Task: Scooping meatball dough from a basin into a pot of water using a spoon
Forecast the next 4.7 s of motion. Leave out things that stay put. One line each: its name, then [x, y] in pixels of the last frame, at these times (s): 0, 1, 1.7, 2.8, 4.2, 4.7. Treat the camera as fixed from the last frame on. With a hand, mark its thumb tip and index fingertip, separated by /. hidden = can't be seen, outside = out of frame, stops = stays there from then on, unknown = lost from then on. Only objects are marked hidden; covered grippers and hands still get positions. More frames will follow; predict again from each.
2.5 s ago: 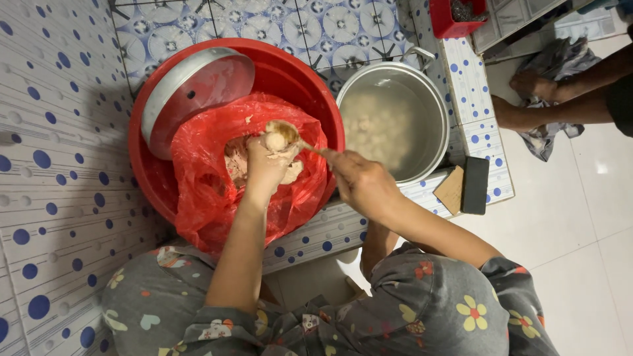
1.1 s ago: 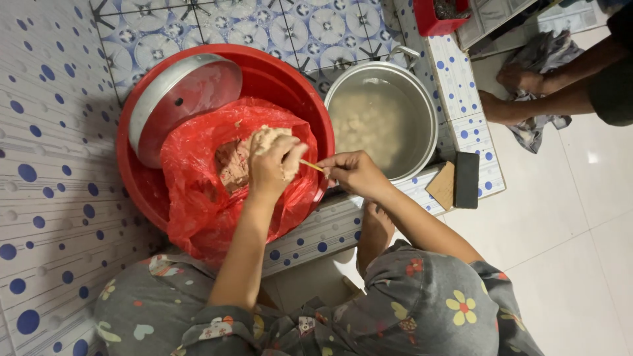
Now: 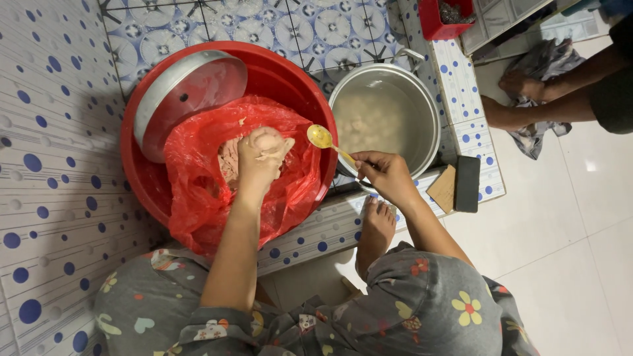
gold spoon: [333, 147] [335, 131] [291, 136] [324, 147] [338, 142] [338, 140]
left hand: [293, 139]/[281, 136] [299, 137]/[284, 136] [289, 145]/[283, 147] [287, 139]/[269, 141] [303, 143]/[295, 137] [298, 133]/[293, 134]
right hand: [357, 164]/[349, 156] [362, 154]/[353, 145] [326, 159]/[313, 149] [346, 163]/[340, 155] [361, 161]/[354, 155] [361, 159]/[354, 153]

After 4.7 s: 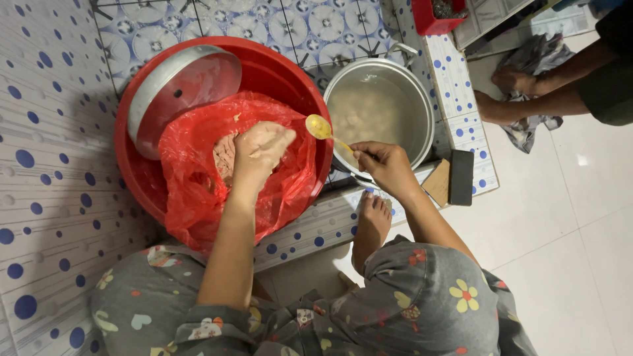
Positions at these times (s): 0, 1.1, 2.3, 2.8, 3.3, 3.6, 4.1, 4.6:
gold spoon: [332, 137] [296, 135] [342, 131] [315, 172] [301, 173] [303, 174] [305, 160] [290, 179]
handful of meatball dough: [267, 140] [268, 150] [280, 149] [276, 158] [258, 159] [259, 159] [259, 154] [254, 160]
left hand: [293, 130]/[288, 132] [290, 141]/[287, 150] [299, 142]/[291, 142] [288, 153]/[291, 155] [267, 152]/[264, 152] [270, 154]/[269, 153] [270, 140]/[266, 143] [248, 136]/[254, 144]
right hand: [356, 155]/[349, 150] [329, 159]/[318, 151] [361, 150]/[352, 152] [445, 154]/[445, 145] [445, 177]/[459, 181] [415, 151]/[415, 139] [320, 176]/[314, 169] [311, 193]/[300, 187]

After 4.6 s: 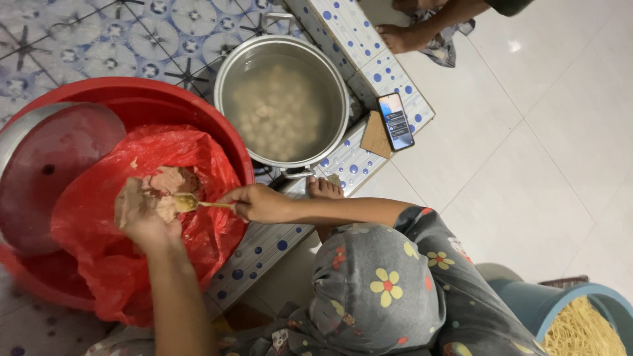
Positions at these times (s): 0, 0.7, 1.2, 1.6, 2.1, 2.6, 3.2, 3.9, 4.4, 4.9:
gold spoon: [205, 204] [184, 173] [191, 189] [172, 177] [230, 152] [234, 149] [234, 151] [232, 156] [219, 195] [221, 182]
handful of meatball dough: [153, 203] [155, 185] [169, 185] [133, 196] [176, 180] [174, 179] [181, 179] [157, 197] [117, 213] [142, 199]
left hand: [133, 181]/[145, 186] [115, 174]/[145, 167] [144, 172]/[162, 174] [99, 188]/[109, 194] [183, 190]/[168, 181] [185, 179]/[175, 172] [190, 182]/[185, 170] [175, 188]/[177, 191] [112, 198]/[98, 187] [125, 177]/[142, 187]
right hand: [235, 208]/[221, 206] [243, 182]/[214, 171] [235, 191]/[208, 185] [238, 183]/[206, 175] [271, 166]/[250, 158] [268, 161]/[252, 153] [266, 162]/[250, 153] [265, 168]/[248, 158] [256, 196]/[232, 192] [256, 185]/[238, 179]

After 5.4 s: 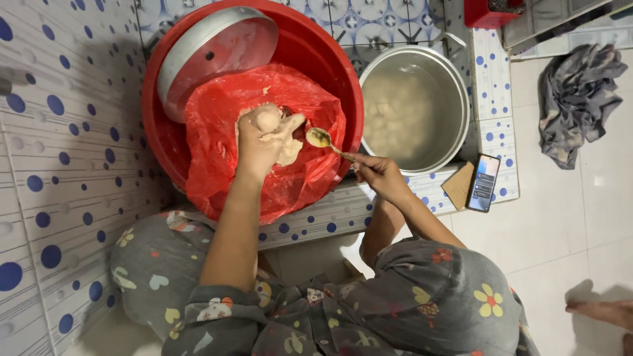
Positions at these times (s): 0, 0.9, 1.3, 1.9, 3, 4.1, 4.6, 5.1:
gold spoon: [333, 147] [343, 111] [307, 113] [317, 135] [405, 113] [322, 159] [325, 156] [326, 154]
left hand: [296, 116]/[285, 119] [288, 109]/[286, 113] [292, 126]/[293, 110] [290, 140]/[287, 131] [286, 123]/[279, 126] [282, 109]/[269, 114] [303, 115]/[298, 112] [296, 123]/[290, 125]
right hand: [355, 166]/[347, 154] [366, 137]/[358, 122] [355, 143]/[337, 129] [350, 155]/[341, 142] [414, 138]/[411, 125] [348, 171]/[338, 164] [348, 171]/[340, 162] [353, 168]/[339, 157]

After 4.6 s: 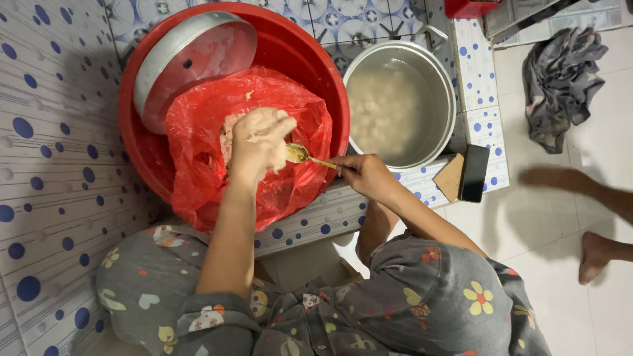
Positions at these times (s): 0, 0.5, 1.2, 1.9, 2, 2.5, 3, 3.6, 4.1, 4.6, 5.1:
gold spoon: [312, 158] [313, 156] [319, 143] [303, 131] [304, 137] [387, 107] [331, 130] [325, 149] [331, 139] stops
left hand: [287, 118]/[281, 116] [279, 127]/[273, 129] [294, 127]/[281, 123] [303, 138]/[295, 131] [295, 143]/[294, 139] [278, 132]/[275, 137] [283, 110]/[262, 129] [306, 129]/[294, 120] [293, 120]/[291, 117] [285, 119]/[286, 129] [286, 125]/[277, 128]
right hand: [336, 172]/[327, 163] [341, 168]/[326, 159] [348, 162]/[337, 154] [339, 160]/[324, 145] [335, 162]/[319, 149] [400, 130]/[396, 120] [355, 149]/[345, 142] [349, 162]/[340, 153] [356, 158]/[348, 149] stops

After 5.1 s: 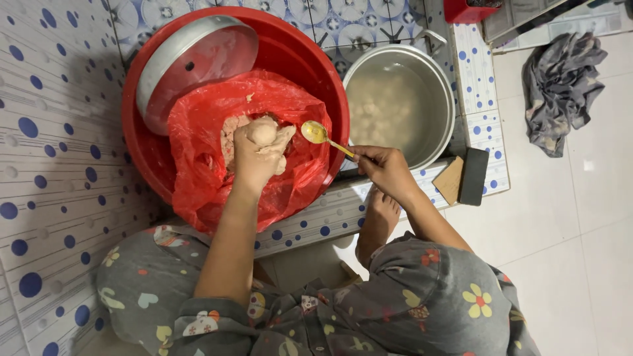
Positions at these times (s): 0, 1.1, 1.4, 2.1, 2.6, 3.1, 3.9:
gold spoon: [330, 141] [323, 122] [302, 125] [363, 124] [351, 121] [320, 161] [321, 173]
handful of meatball dough: [266, 139] [266, 137] [274, 147] [266, 143] [271, 143] [289, 143] [274, 138]
left hand: [285, 128]/[277, 132] [293, 126]/[286, 125] [297, 135]/[285, 133] [275, 143]/[273, 143] [294, 125]/[277, 139] [318, 146]/[311, 133] [302, 133]/[293, 130]
right hand: [354, 159]/[348, 152] [349, 149]/[341, 136] [340, 155]/[326, 143] [381, 145]/[373, 135] [372, 145]/[363, 137] [341, 166]/[332, 163] [347, 183]/[338, 177]

